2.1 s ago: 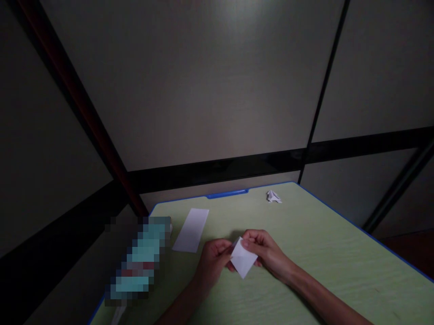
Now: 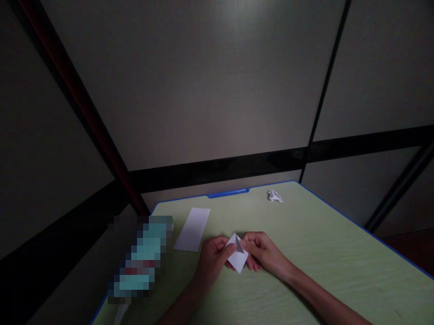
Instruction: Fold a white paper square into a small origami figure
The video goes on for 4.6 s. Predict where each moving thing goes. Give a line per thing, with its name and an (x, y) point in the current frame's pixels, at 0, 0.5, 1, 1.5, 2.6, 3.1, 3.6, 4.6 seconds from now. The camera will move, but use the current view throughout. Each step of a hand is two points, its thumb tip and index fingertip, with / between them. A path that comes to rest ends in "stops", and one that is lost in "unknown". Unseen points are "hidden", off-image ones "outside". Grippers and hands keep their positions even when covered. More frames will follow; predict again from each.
folded white paper square: (237, 253) (235, 255) (235, 261) (235, 254) (229, 246) (228, 249) (234, 256) (241, 257)
left hand: (237, 245)/(236, 253) (239, 247)/(236, 251) (236, 244)/(235, 255) (233, 239)/(231, 254) (230, 238)/(231, 248) (231, 240)/(231, 251) (237, 248)/(233, 259) (241, 252)/(243, 260)
right hand: (240, 240)/(246, 255) (239, 244)/(243, 258) (237, 250)/(242, 265) (239, 242)/(242, 257) (239, 247)/(238, 253) (239, 251)/(235, 251) (240, 249)/(242, 254) (239, 241)/(245, 248)

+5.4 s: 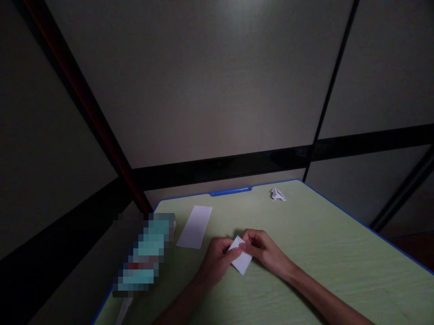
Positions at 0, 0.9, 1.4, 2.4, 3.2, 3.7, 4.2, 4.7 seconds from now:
left hand: (243, 247)/(241, 259) (242, 256)/(242, 263) (244, 256)/(240, 265) (244, 254)/(241, 264) (243, 249)/(239, 261) (241, 249)/(242, 256) (241, 249)/(240, 256) (237, 244)/(237, 249)

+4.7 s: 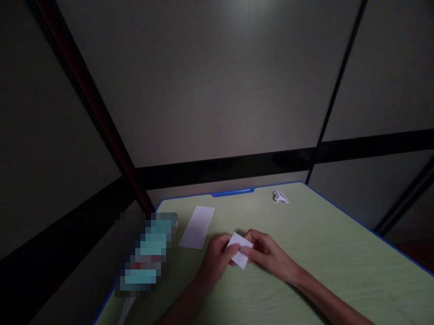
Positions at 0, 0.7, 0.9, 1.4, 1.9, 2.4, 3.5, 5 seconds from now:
folded white paper square: (239, 250) (248, 242) (246, 236) (243, 242) (236, 242) stops
right hand: (244, 249)/(245, 252) (252, 233)/(254, 229) (246, 246)/(253, 228) (251, 234)/(255, 233) (243, 246)/(250, 240) (243, 244)/(248, 240) (246, 243)/(251, 237) (245, 250)/(244, 255)

